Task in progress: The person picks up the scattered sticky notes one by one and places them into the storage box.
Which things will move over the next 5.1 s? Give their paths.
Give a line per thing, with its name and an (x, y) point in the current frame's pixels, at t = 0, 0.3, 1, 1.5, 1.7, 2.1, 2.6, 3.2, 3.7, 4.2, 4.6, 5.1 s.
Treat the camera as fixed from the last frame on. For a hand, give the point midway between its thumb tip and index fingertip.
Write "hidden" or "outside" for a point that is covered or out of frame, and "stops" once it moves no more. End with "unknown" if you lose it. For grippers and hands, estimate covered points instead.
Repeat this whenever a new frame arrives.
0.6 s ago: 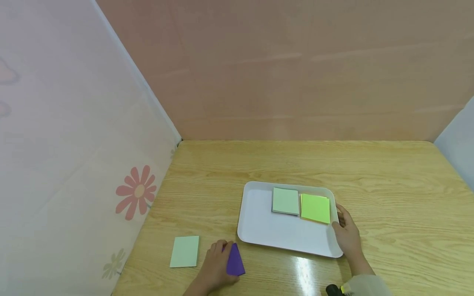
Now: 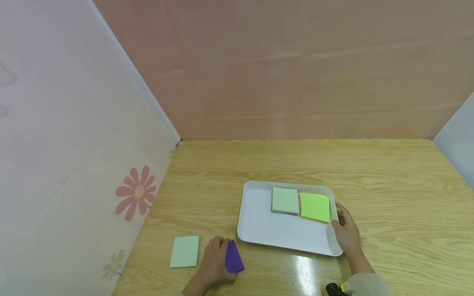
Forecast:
purple sticky note pad: (230, 258) (232, 258) (238, 259) (244, 243) (247, 236) (253, 219) (255, 213) (258, 207) (258, 204) (260, 203) stops
left hand: (237, 262) (240, 263) (247, 264) (253, 248) (256, 240) (261, 223) (264, 216) (266, 210) stops

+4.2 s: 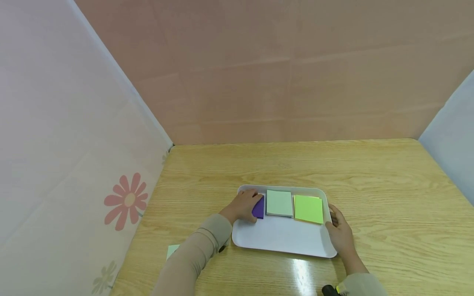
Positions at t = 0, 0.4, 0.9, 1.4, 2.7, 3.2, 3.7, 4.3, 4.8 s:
pale green sticky note pad: (179, 257) (179, 257) (179, 257) (179, 257) (180, 256) (182, 254) (195, 246) (210, 220) (228, 207)
left hand: (264, 209) (264, 209) (263, 212) (224, 221) (185, 257) (186, 256) (200, 245) (214, 218) (235, 206)

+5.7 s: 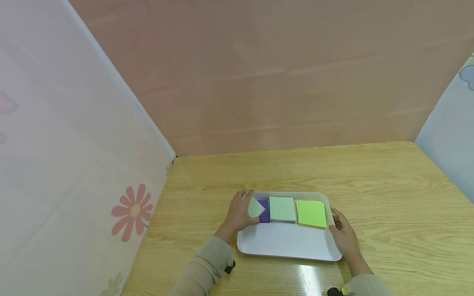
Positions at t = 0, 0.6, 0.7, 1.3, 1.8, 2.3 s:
left hand: (260, 206) (263, 210) (266, 211) (270, 213) stops

